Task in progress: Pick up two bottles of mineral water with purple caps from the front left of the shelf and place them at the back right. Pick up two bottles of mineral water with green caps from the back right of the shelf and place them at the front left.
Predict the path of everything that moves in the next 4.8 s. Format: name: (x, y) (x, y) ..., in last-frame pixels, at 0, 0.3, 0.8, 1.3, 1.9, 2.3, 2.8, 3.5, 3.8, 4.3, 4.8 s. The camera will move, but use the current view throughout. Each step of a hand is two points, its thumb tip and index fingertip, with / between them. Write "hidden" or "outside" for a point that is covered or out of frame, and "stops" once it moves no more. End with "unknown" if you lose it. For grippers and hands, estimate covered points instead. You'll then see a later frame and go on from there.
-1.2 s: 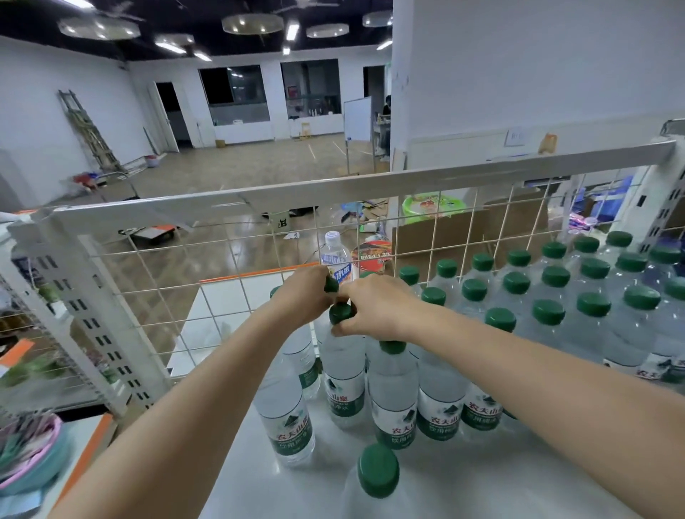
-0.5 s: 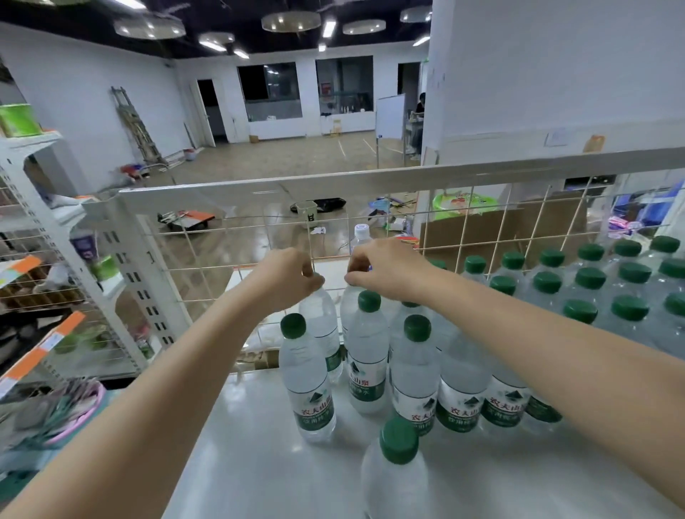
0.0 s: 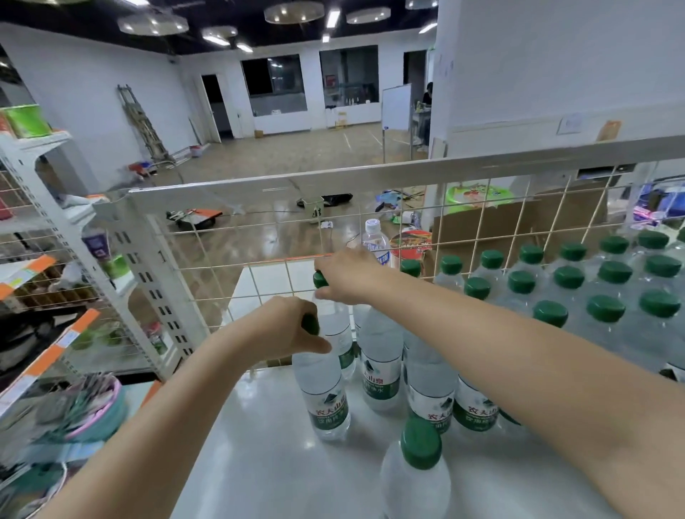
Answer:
green-capped water bottle: (321, 380) (317, 383) (308, 408) (310, 420) (313, 426) (319, 428) (313, 426) (296, 380) (327, 362) (337, 351) (339, 349)
green-capped water bottle: (337, 326) (331, 332) (343, 352) (379, 369) (377, 369) (387, 387) stops
green-capped water bottle: (415, 479) (415, 479) (415, 479) (415, 479) (415, 479) (405, 485) (376, 440) (331, 324) (337, 300) (333, 290) (335, 287)
left hand: (330, 343)/(312, 333) (328, 343)/(314, 330) (313, 367)/(295, 351) (305, 371)/(287, 357) (309, 371)/(292, 356) (314, 372)/(298, 357) (313, 374)/(297, 360) (309, 339)/(295, 326) (334, 324)/(328, 312) (347, 319)/(336, 298) (342, 316)/(336, 300)
right hand: (315, 290)/(324, 271) (310, 304)/(317, 285) (333, 312)/(338, 288) (372, 348)/(374, 321) (362, 347)/(372, 328) (401, 478)/(400, 421) (353, 398)/(376, 377) (303, 289)/(319, 280) (322, 284)/(326, 277) (319, 276)/(312, 261) (324, 275)/(329, 269)

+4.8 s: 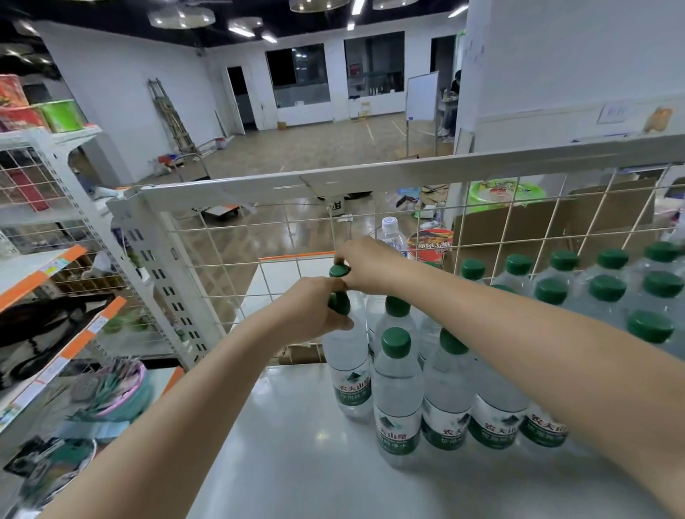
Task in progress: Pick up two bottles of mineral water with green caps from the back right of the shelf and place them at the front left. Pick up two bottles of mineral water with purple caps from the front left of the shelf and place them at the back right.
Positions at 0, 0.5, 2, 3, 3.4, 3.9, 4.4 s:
green-capped water bottle: (397, 395) (397, 395) (397, 395) (397, 395) (394, 398) (398, 402) (400, 415)
green-capped water bottle: (348, 289) (352, 304) (351, 295) (349, 298) (351, 308) stops
left hand: (353, 322)/(347, 305) (344, 322)/(337, 309) (349, 321)/(334, 301) (340, 325)/(349, 292) (344, 304)/(341, 290) (337, 305)/(335, 292) (350, 293)/(336, 274)
right hand: (336, 277)/(342, 271) (328, 284)/(340, 271) (340, 277)/(340, 271) (341, 283)/(342, 271) (368, 356)/(400, 334) (382, 358)/(387, 333) (387, 314)/(402, 311)

